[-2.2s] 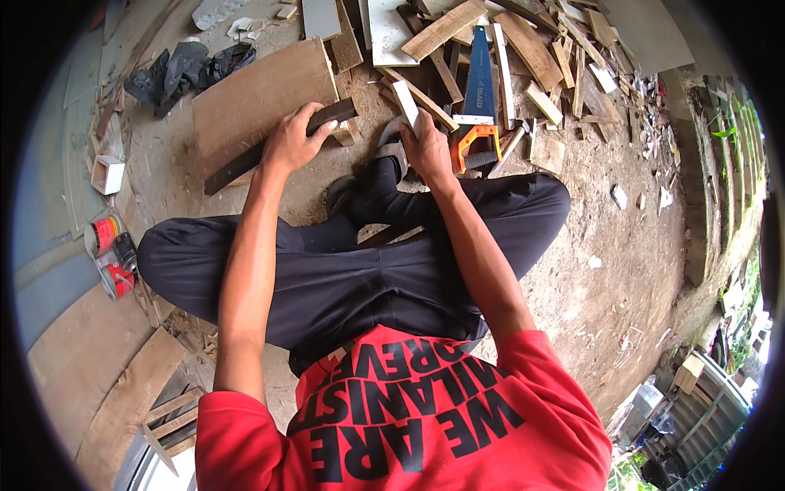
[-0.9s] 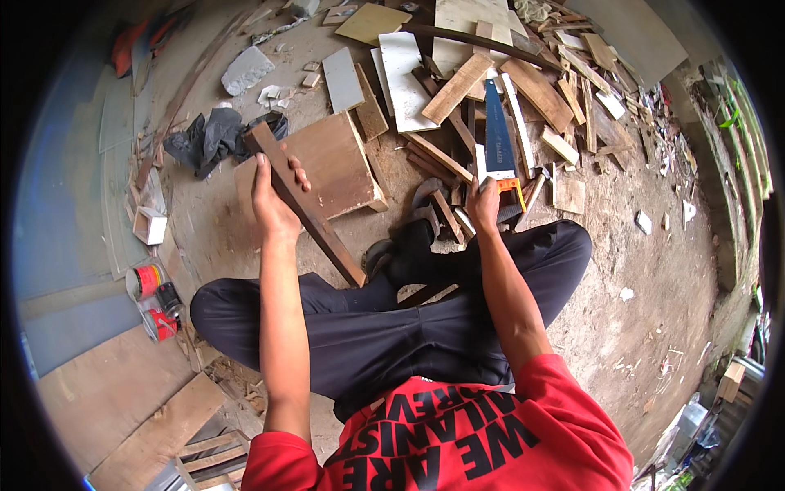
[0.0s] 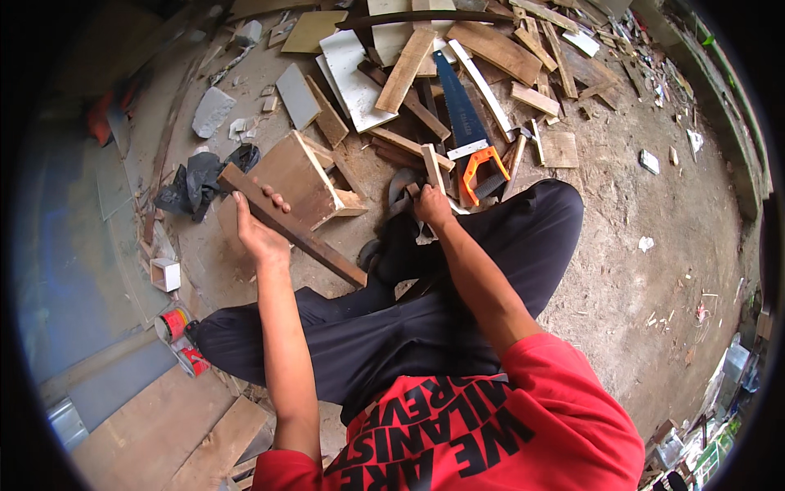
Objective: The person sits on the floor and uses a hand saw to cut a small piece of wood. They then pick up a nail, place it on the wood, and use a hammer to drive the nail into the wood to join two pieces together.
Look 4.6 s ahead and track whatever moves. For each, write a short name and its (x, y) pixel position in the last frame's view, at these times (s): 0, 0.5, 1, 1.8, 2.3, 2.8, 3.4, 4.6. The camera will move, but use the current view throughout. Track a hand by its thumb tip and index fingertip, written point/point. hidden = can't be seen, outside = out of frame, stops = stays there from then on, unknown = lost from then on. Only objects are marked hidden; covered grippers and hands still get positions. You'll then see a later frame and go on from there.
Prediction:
long dark wooden strip: (294, 228) (301, 240) (295, 243) (266, 214) (225, 215) (197, 235) (212, 232) (218, 233)
short dark wooden strip: (415, 193) (415, 193) (414, 211) (393, 172) (207, 222) (222, 236) (241, 222) (245, 225)
left hand: (232, 194)/(256, 179) (222, 202)/(246, 183) (223, 192)/(258, 176) (196, 157)/(220, 145) (256, 184)/(249, 146) (258, 212)/(244, 179) (273, 199)/(257, 167) (269, 206)/(255, 177)
right hand: (415, 199)/(425, 192) (428, 178)/(441, 175) (414, 197)/(425, 188) (415, 156)/(423, 150) (294, 181)/(296, 151) (275, 210)/(274, 177) (287, 193)/(283, 167) (290, 201)/(286, 173)

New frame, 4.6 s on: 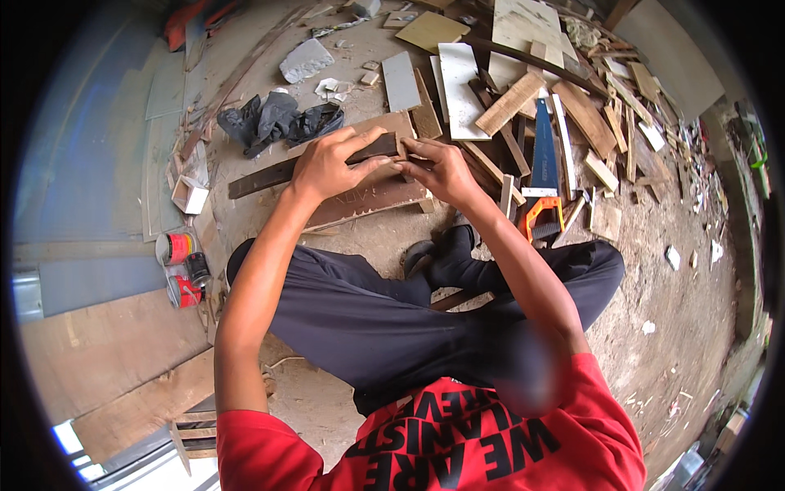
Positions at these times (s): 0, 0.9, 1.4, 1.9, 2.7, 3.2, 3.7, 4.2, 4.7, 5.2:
long dark wooden strip: (313, 163) (317, 179) (363, 166) (323, 172) (321, 168) (324, 169) (376, 152) (373, 151) (316, 161) (313, 168)
left hand: (380, 162)/(379, 129) (375, 173)/(387, 136) (371, 176)/(375, 144) (384, 165)/(374, 138) (384, 169)/(374, 141) (384, 171)/(372, 141) (380, 167)/(370, 137) (378, 164)/(370, 133) (387, 164)/(385, 135) (374, 159)/(368, 130)
right hand: (400, 167)/(405, 141) (391, 153)/(396, 144) (387, 169)/(390, 148) (398, 174)/(401, 139) (399, 171)/(399, 142) (400, 172)/(399, 143) (401, 169)/(398, 140) (398, 165)/(396, 137) (401, 145)/(397, 144) (395, 142)/(393, 146)

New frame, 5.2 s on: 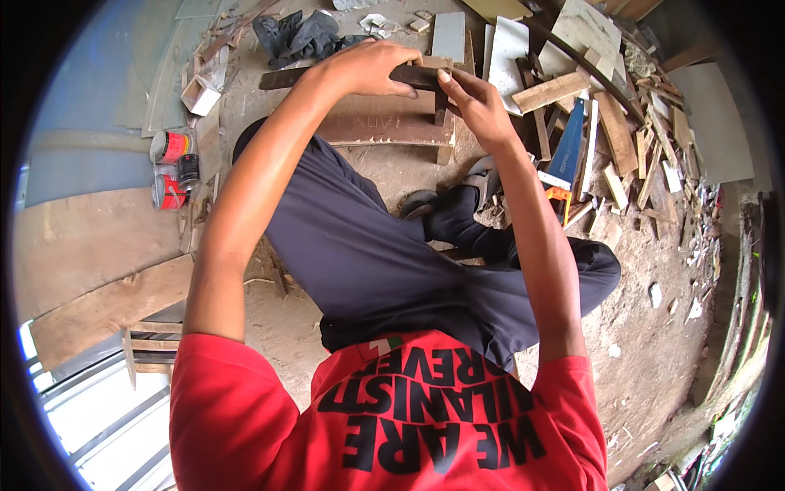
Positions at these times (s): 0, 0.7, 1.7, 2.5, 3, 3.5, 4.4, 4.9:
long dark wooden strip: (350, 77) (359, 71) (361, 68) (352, 77) (352, 71) (342, 47) (376, 110) (376, 108)
short dark wooden strip: (440, 103) (446, 104) (445, 99) (431, 100) (437, 95) (420, 111) (461, 102) (445, 100)
left hand: (416, 87)/(418, 59) (430, 72)/(423, 64) (421, 68)/(407, 62) (413, 75)/(400, 71) (407, 64)/(395, 64) (417, 39)/(401, 43) (428, 104)/(429, 103) (394, 79)/(384, 77)
right hand: (444, 76)/(437, 82) (460, 81)/(450, 78) (459, 77)/(443, 83) (437, 92)/(446, 70) (428, 93)/(436, 60) (428, 69)/(436, 50) (461, 121)/(462, 88) (434, 75)/(436, 50)

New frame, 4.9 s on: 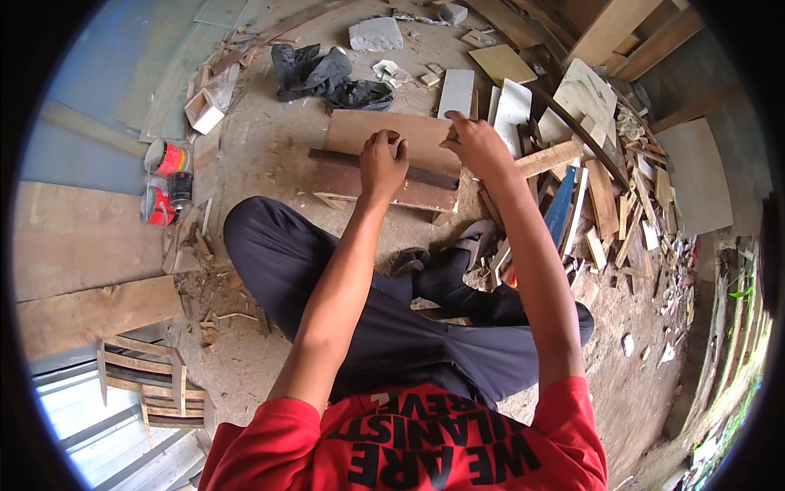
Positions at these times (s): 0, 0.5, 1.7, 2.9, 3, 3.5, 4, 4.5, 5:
long dark wooden strip: (384, 168) (386, 173) (384, 174) (384, 177) (381, 181) (381, 180) (382, 181) (382, 172) (388, 114)
small metal nail: hidden hidden hidden (475, 204) (470, 206) (470, 208) (461, 194) (460, 180) (419, 86)
left hand: (405, 141)/(396, 137) (376, 143)/(372, 147) (380, 157)/(376, 163) (439, 201)/(444, 183) (440, 210)/(445, 190) (438, 204)/(441, 183) (446, 206)/(447, 183) (449, 193)/(451, 171) (413, 107)/(410, 78)
right hand: (444, 143)/(450, 117) (415, 139)/(420, 129) (377, 101)/(379, 96) (478, 204)/(480, 202) (475, 205)/(473, 198) (468, 207)/(468, 206) (464, 199)/(465, 193) (464, 188)/(466, 181) (444, 106)/(430, 85)

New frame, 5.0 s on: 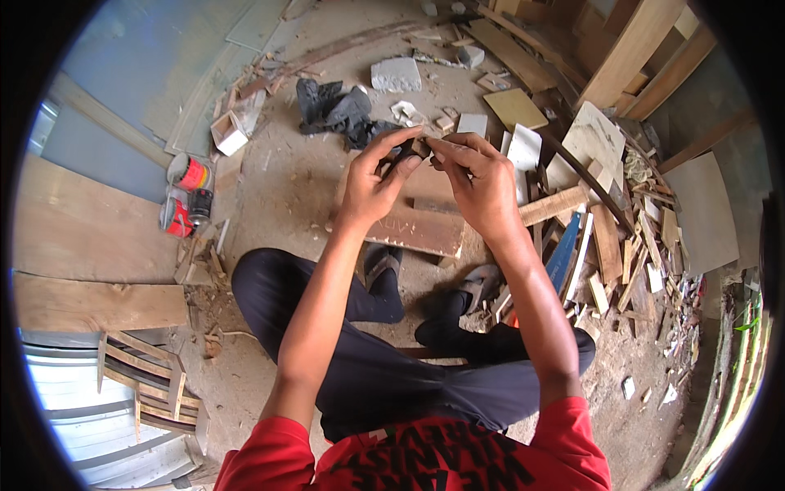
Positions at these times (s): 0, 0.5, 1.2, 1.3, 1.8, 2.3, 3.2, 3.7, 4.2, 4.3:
long dark wooden strip: (395, 163) (398, 164) (396, 168) (397, 168) (376, 178) (365, 180) (389, 179) (383, 186) (348, 187) (345, 186)
short dark wooden strip: (437, 207) (437, 207) (437, 207) (437, 207) (437, 207) (426, 178) (432, 151) (426, 156) (368, 139) (363, 138)
left hand: (419, 158)/(417, 130) (398, 141)/(410, 121) (390, 138)/(415, 128) (393, 138)/(417, 131) (367, 130)/(384, 125) (355, 138)/(371, 133) (384, 148)/(396, 139) (377, 149)/(389, 143) (315, 137)/(337, 131) (313, 138)/(334, 131)
right hand: (446, 159)/(434, 138) (443, 147)/(426, 129) (451, 161)/(407, 138) (451, 161)/(410, 138) (443, 169)/(442, 137) (441, 188)/(439, 164) (477, 162)/(452, 133) (472, 168)/(448, 139) (411, 143)/(386, 120) (407, 142)/(381, 119)

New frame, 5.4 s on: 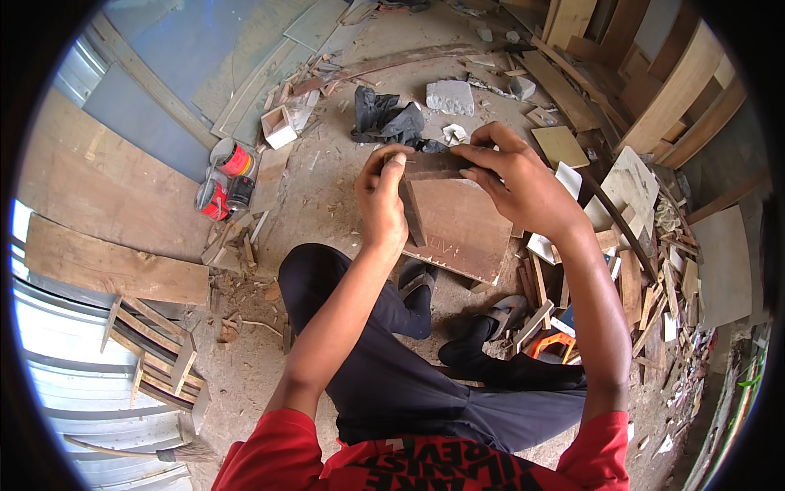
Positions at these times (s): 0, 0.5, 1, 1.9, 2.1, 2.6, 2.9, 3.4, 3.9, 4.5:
long dark wooden strip: (411, 206) (401, 198) (405, 204) (411, 146) (404, 140) (402, 140) (397, 139) (395, 139) (394, 134) (393, 132)
short dark wooden strip: (442, 166) (459, 186) (470, 239) (477, 247) stops
large black plastic bag: (386, 118) (386, 118) (386, 118) (386, 118) (386, 118) (386, 118) (385, 115) (387, 132) stops
left hand: (401, 157)/(408, 151) (419, 172)/(430, 168) (385, 146)/(408, 152) (393, 98)/(423, 119) (381, 94)/(410, 113) (388, 96)/(403, 118) (392, 104)/(397, 119) stops
right hand: (475, 173)/(457, 148) (498, 197)/(484, 169) (478, 242)/(481, 222) (438, 102)/(437, 104) (430, 111)/(430, 118) (431, 188)/(434, 172) (404, 133)/(409, 123) (420, 162)/(413, 139) (408, 154)/(405, 153) (412, 157)/(411, 155)

